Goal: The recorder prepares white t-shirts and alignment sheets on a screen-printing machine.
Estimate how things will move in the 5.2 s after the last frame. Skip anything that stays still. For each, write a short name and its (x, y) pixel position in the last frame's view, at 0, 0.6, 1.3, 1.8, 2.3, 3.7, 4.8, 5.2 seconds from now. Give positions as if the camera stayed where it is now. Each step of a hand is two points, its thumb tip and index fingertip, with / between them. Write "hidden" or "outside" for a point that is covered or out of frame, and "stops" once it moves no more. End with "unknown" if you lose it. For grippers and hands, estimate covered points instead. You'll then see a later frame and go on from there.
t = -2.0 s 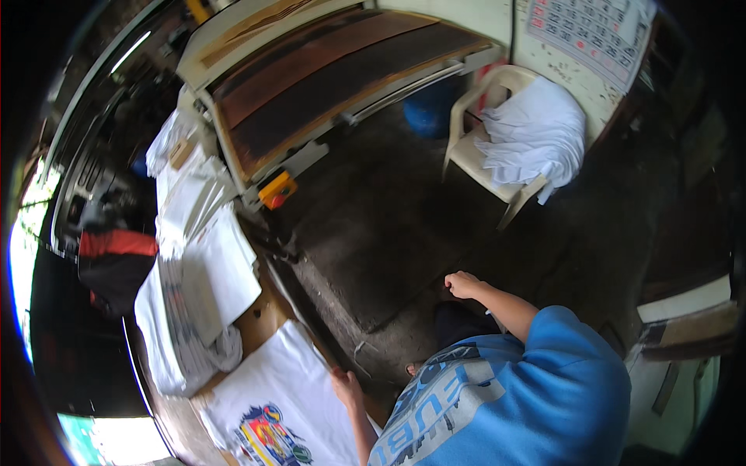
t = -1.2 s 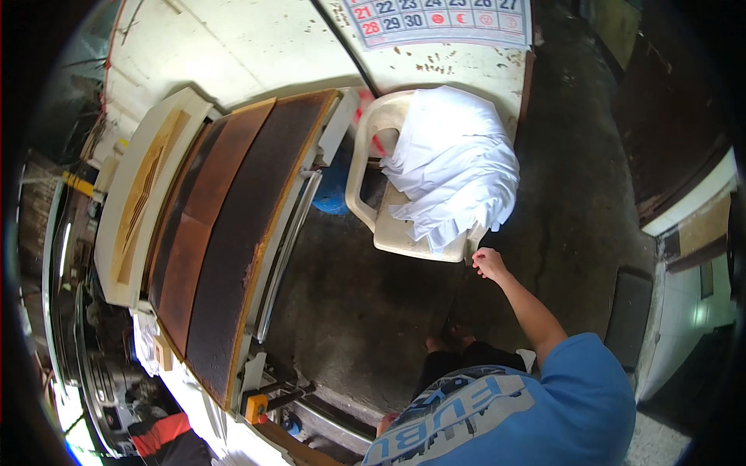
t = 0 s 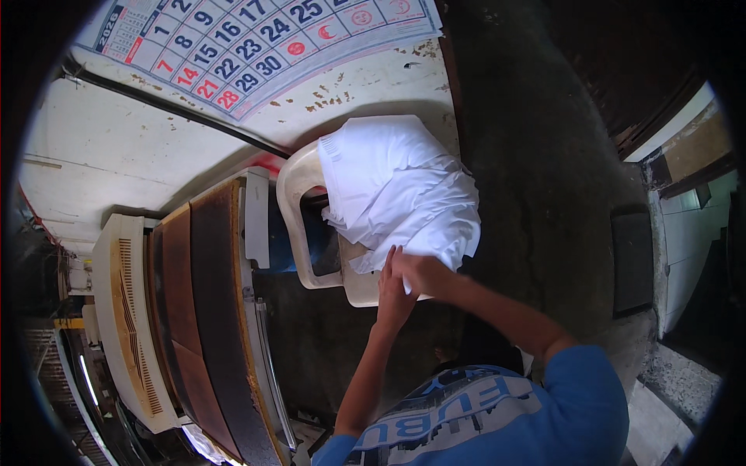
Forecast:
white t-shirt panel: (429, 231) (439, 236) (347, 315) (283, 415) (260, 433) (262, 444) outside outside
white t-shirt panel: hidden hidden (420, 208) (284, 259) (215, 360) (220, 371) stops
left hand: (421, 281)/(402, 251) (423, 262)/(419, 244) (300, 337)/(299, 329) (249, 429)/(251, 416) (261, 455)/(264, 433) (228, 461)/(232, 457) outside outside
right hand: (414, 264)/(404, 256) (432, 259)/(426, 251) (468, 191)/(464, 182) (249, 236)/(229, 222) (238, 387)/(225, 379) (264, 406)/(269, 402) (239, 451)/(242, 451) (234, 448)/(249, 452)

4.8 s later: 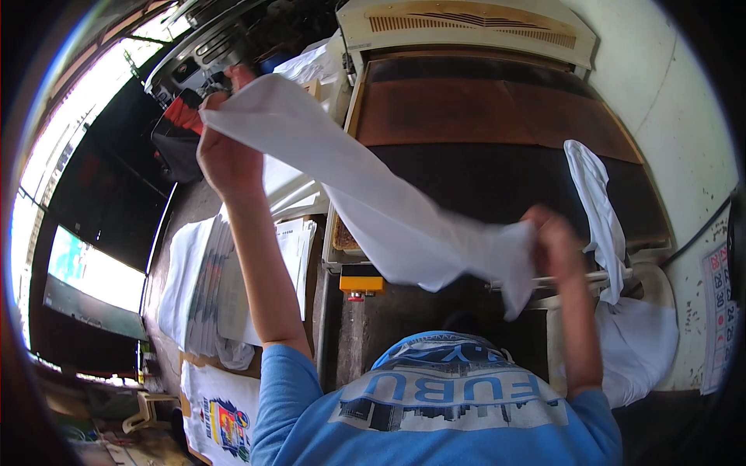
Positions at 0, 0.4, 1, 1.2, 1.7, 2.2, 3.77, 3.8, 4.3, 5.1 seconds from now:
white t-shirt panel: (373, 198) (374, 183) (382, 106) (447, 130) (410, 198) (402, 196) (442, 126) (440, 108) (444, 89) (444, 133)
left hand: (210, 114)/(210, 94) (265, 108)/(270, 100) (197, 76)/(199, 72) (230, 137)/(235, 138) (323, 233)/(321, 231) (317, 235)/(319, 237) (315, 61)/(314, 55) (315, 46)/(312, 39) (352, 81)/(343, 72) (357, 172)/(360, 169)
right hand: (535, 226)/(531, 230) (469, 178)/(448, 197) (540, 91)/(527, 79) (616, 153)/(591, 116) (475, 240)/(477, 238) (468, 244)/(462, 250) (548, 32)/(542, 33) (552, 23)/(546, 24) (544, 68)/(542, 73) (544, 168)/(547, 171)

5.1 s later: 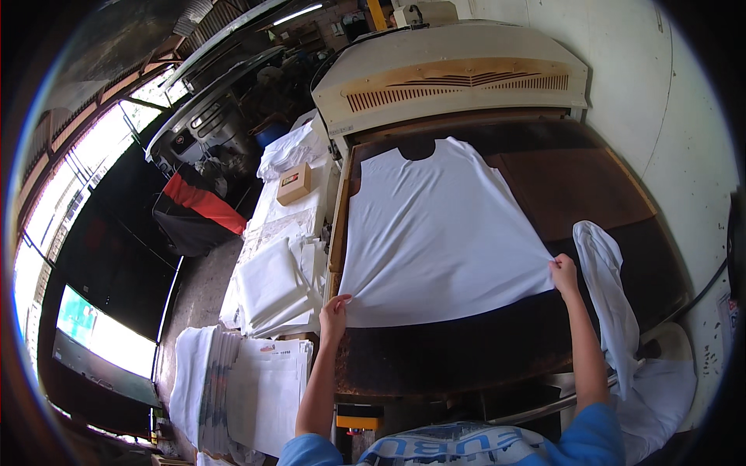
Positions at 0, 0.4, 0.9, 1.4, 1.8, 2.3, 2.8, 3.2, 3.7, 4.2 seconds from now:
white t-shirt panel: (608, 297) (608, 297) (608, 297) (609, 306) (606, 313) (647, 306) (646, 296) (634, 299) (634, 298) (657, 281)
left hand: (344, 303)/(348, 297) (341, 320)/(342, 314) (371, 362)/(375, 355) (503, 402)/(506, 395) (585, 354)/(582, 353) (583, 284)/(586, 285) (618, 332)/(613, 291) (575, 318)/(593, 320) (603, 310)/(603, 310) (618, 251)/(619, 240)
right hand: (550, 265)/(553, 267) (553, 279)/(557, 281) (569, 365)/(570, 365) (638, 362)/(637, 365) (632, 368)/(630, 377) (704, 284)/(700, 283) unknown

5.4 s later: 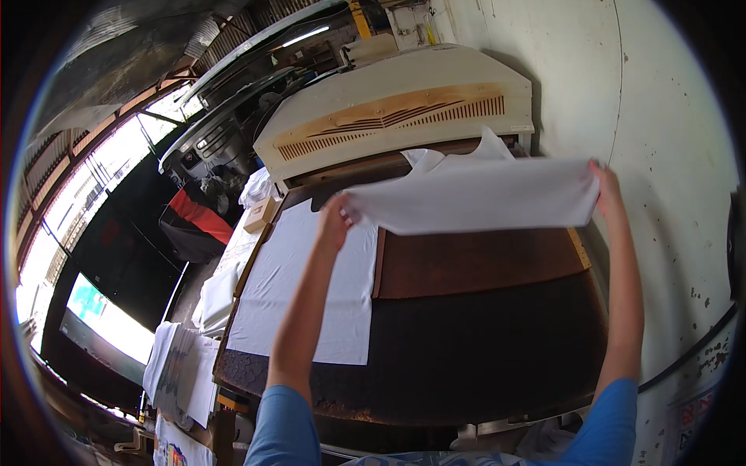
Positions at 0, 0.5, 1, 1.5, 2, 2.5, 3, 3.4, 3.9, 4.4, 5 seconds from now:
white t-shirt panel: (472, 192) (474, 259) (479, 267) (475, 271) (449, 271) stops
printed transfer sheet: hidden hidden hidden hidden hidden (176, 397) (187, 386) (201, 384) (173, 382) (172, 354) (265, 269)
left hand: (344, 195)/(350, 194) (386, 305)/(385, 305) (390, 335)/(392, 330) (393, 347)/(393, 339) (292, 418)/(288, 410) (225, 451)/(223, 449) (208, 432)/(209, 434) (216, 423)/(212, 428) (187, 405)/(187, 396) (180, 394)/(174, 376) (243, 306)/(245, 294)
right hand: (593, 159)/(587, 161) (569, 273)/(571, 274) (592, 294)/(596, 299) (594, 308)/(599, 304) (436, 357)/(432, 346) (278, 377)/(274, 373) (236, 356)/(232, 354) (228, 359)/(226, 359) (195, 365)/(208, 368) (205, 343)/(208, 339) (304, 300)/(310, 294)

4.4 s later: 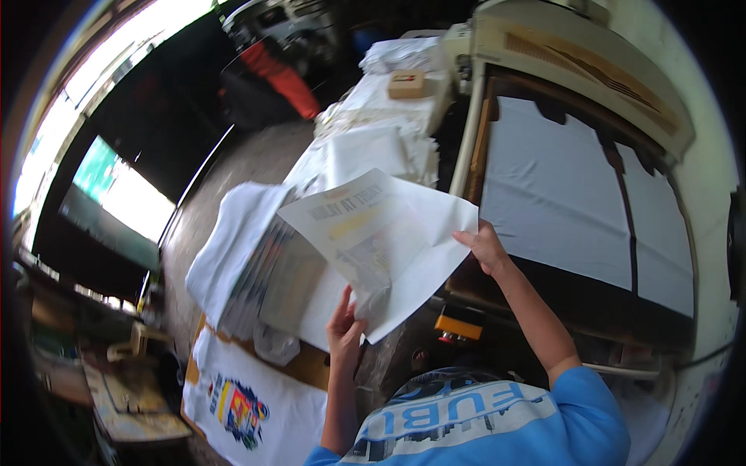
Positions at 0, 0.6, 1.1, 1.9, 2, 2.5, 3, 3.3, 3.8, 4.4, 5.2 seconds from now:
printed transfer sheet: (379, 242) (559, 161) (562, 172) (564, 169) (559, 167) stops
printed transfer sheet: hidden hidden hidden hidden hidden hidden (330, 280) (330, 280) (333, 285) (408, 246) (626, 282)
left hand: (364, 323)/(349, 287) (503, 188)/(497, 172) (517, 190)/(513, 180) (518, 186)/(516, 176) (514, 185)/(512, 175) (519, 195)/(517, 183) (463, 210)/(453, 193) (341, 330)/(320, 331) (330, 342)/(319, 344) (435, 308)/(422, 279) (642, 341)/(650, 321)
right hand: (458, 230)/(455, 223) (593, 213)/(593, 209) (594, 211)/(595, 210) (600, 215)/(603, 211) (603, 217)/(605, 212) (603, 227)/(602, 218) (614, 231)/(613, 219) (608, 260)/(608, 252) (535, 270)/(532, 260) (559, 294)/(543, 282) (669, 346)/(652, 335)

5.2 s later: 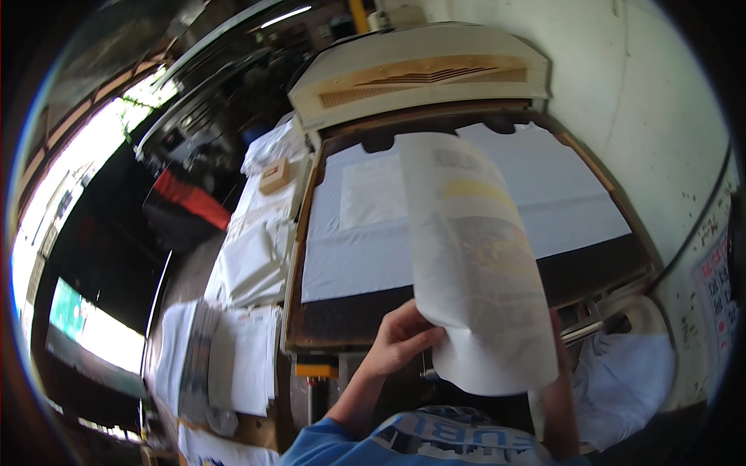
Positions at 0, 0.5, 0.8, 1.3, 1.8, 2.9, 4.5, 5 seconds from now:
printed transfer sheet: (478, 262) (504, 234) (532, 129) (535, 163) (536, 172) (533, 171) stops
sliding heat press tray with handle: (460, 221) (460, 221) (460, 221) (460, 221) (460, 221) (460, 221) (477, 225) (468, 209)
left hand: (439, 330)/(445, 303) (441, 238)/(441, 218) (498, 155)/(493, 133) (517, 199)/(509, 191) (512, 205)/(505, 197) (520, 209)/(511, 205) (462, 344)/(460, 341) (459, 314)/(457, 312)
right hand: (560, 300)/(526, 301) (569, 224)/(569, 201) (592, 138)/(594, 123) (576, 184)/(574, 182) (574, 187)/(574, 182) (576, 195)/(573, 194) (550, 331)/(548, 327) (544, 304)/(542, 302)

